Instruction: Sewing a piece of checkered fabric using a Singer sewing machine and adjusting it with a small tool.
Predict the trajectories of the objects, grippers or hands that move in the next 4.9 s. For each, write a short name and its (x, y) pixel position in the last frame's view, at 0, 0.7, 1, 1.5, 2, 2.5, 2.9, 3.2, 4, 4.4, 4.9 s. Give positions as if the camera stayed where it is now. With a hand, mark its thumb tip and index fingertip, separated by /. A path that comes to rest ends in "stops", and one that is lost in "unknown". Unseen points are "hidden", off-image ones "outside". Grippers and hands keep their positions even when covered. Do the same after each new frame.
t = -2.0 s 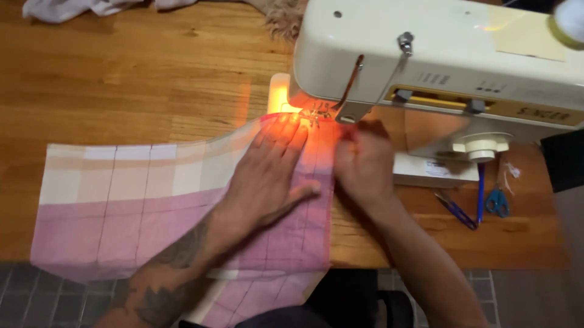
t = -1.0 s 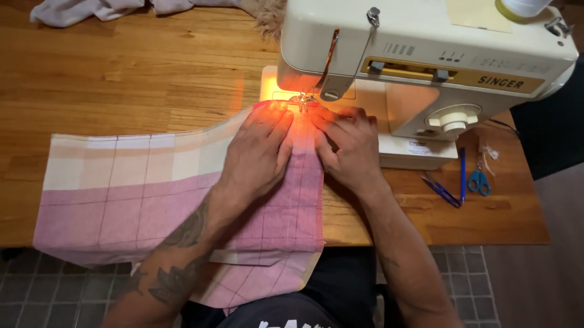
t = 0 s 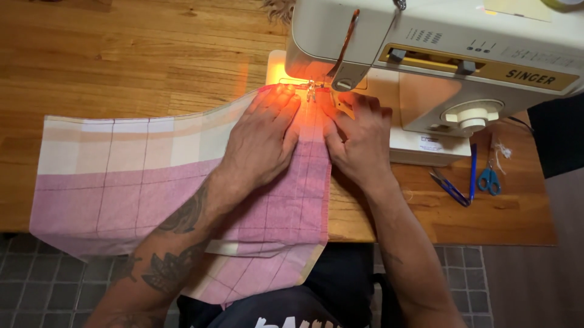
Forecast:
pink and cream checkered fabric: (182, 185) (185, 178) (185, 173) (191, 176) (193, 174) (193, 170) (194, 166) (194, 164) (194, 152) (195, 153) (191, 144)
left hand: (301, 126)/(299, 99) (302, 117)/(299, 88) (302, 114)/(298, 83) (304, 136)/(291, 115) (302, 134)/(297, 105) (302, 124)/(299, 97) (302, 119)/(298, 91) (301, 116)/(297, 87) (305, 105)/(294, 86) (299, 115)/(294, 79) (293, 109)/(296, 74)
right hand: (325, 118)/(327, 113) (324, 122)/(327, 116) (326, 120)/(330, 114) (325, 124)/(326, 117) (325, 122)/(326, 116) (323, 121)/(325, 111) (321, 123)/(321, 114) (321, 123)/(324, 114) (324, 123)/(325, 121) (329, 124)/(326, 111) (327, 121)/(321, 103)

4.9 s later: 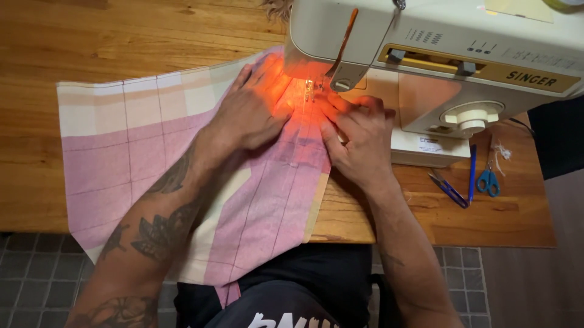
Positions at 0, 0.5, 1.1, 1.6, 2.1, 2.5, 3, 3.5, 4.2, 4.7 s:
pink and cream checkered fabric: (187, 143) (186, 139) (192, 139) (187, 137) (188, 136) (189, 133) (189, 129) (210, 145) (202, 132) (202, 133)
left hand: (290, 108)/(294, 74) (293, 101)/(294, 59) (296, 92)/(280, 63) (297, 112)/(268, 110) (298, 103)/(285, 61) (299, 94)/(284, 47) (280, 88)/(272, 43) (153, 124)/(140, 130) (306, 144)/(301, 118) (307, 137)/(297, 112)
right hand: (324, 121)/(318, 102) (326, 122)/(325, 117) (321, 127)/(322, 99) (325, 123)/(325, 108) (323, 121)/(321, 114) (327, 122)/(324, 105) (323, 123)/(332, 115) (323, 126)/(328, 125) (322, 126)/(324, 117) (321, 123)/(325, 120)

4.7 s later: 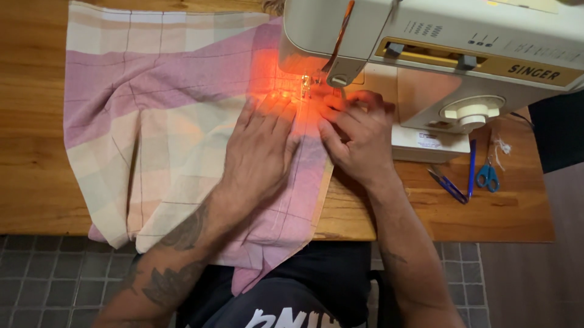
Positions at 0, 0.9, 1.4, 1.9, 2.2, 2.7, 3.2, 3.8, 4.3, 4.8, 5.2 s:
pink and cream checkered fabric: (196, 132) (193, 131) (194, 130) (194, 127) (192, 126) (192, 123) (191, 121) (195, 122) (194, 124) (191, 121) (189, 117)
left hand: (303, 135)/(293, 109) (296, 120)/(296, 92) (298, 117)/(297, 85) (299, 110)/(295, 81) (293, 106)/(296, 75) (294, 96)/(303, 68) (293, 87)/(301, 65) (294, 88)/(291, 55) (290, 103)/(290, 63) (290, 95)/(283, 54) (291, 88)/(292, 47)

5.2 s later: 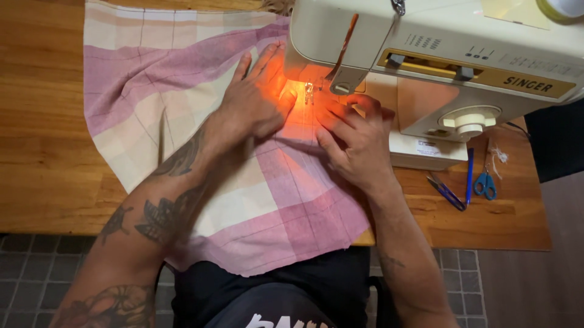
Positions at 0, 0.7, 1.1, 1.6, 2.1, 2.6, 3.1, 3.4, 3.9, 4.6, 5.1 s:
pink and cream checkered fabric: (193, 120) (201, 128) (196, 125) (195, 121) (192, 117) (217, 120) (201, 124) (193, 121) (197, 112) (180, 122) (192, 122)
left hand: (294, 95)/(294, 55) (293, 108)/(279, 94) (294, 108)/(286, 69) (297, 101)/(273, 119) (296, 89)/(287, 47) (221, 136)/(205, 100) (153, 108)/(129, 68) (193, 116)/(191, 80) (272, 160)/(243, 113) (223, 130)/(224, 104) (303, 143)/(294, 120)
right hand: (320, 129)/(319, 123) (316, 131)/(320, 122) (321, 126)/(327, 121) (324, 124)/(328, 126) (323, 125)/(331, 129) (322, 128)/(322, 118) (319, 128)/(320, 120) (320, 127)/(321, 120) (318, 129)/(322, 121) (324, 128)/(324, 122) (325, 127)/(327, 123)

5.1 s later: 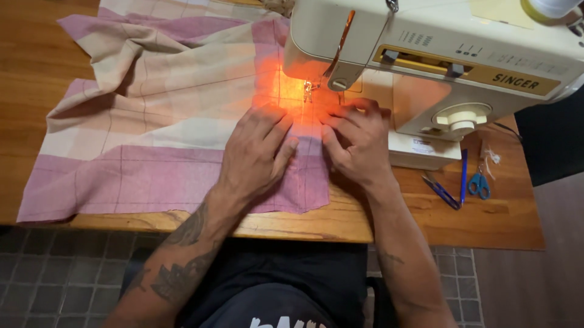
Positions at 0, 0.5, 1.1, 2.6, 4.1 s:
pink and cream checkered fabric: (192, 118) (188, 118) (189, 117) (181, 109) (185, 105)
left hand: (300, 140)/(292, 119) (301, 141)/(293, 116) (301, 133)/(295, 106) (292, 110)/(296, 78) (294, 106)/(288, 86)

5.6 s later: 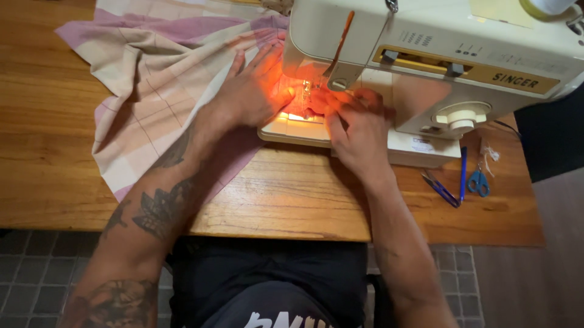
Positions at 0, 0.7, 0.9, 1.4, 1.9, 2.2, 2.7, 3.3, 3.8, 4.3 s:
pink and cream checkered fabric: (182, 96) (184, 92) (185, 91) (183, 92) (167, 74) (167, 74) (177, 77) (178, 80) (178, 83) (174, 85)
left hand: (293, 93)/(291, 54) (294, 82)/(290, 52) (296, 82)/(294, 50) (294, 66)/(285, 68) outside (286, 26)/(296, 17) (299, 92)/(308, 66) (263, 89)/(241, 95) (261, 88)/(257, 96) (265, 85)/(264, 91)
right hand: (331, 111)/(326, 104) (328, 90)/(338, 86) (334, 91)/(354, 106) (334, 91)/(354, 108) (334, 210)/(330, 199) (341, 243)/(336, 234) (401, 221)/(397, 212) (458, 190)/(468, 184) (461, 184)/(465, 177) (465, 186)/(469, 178)

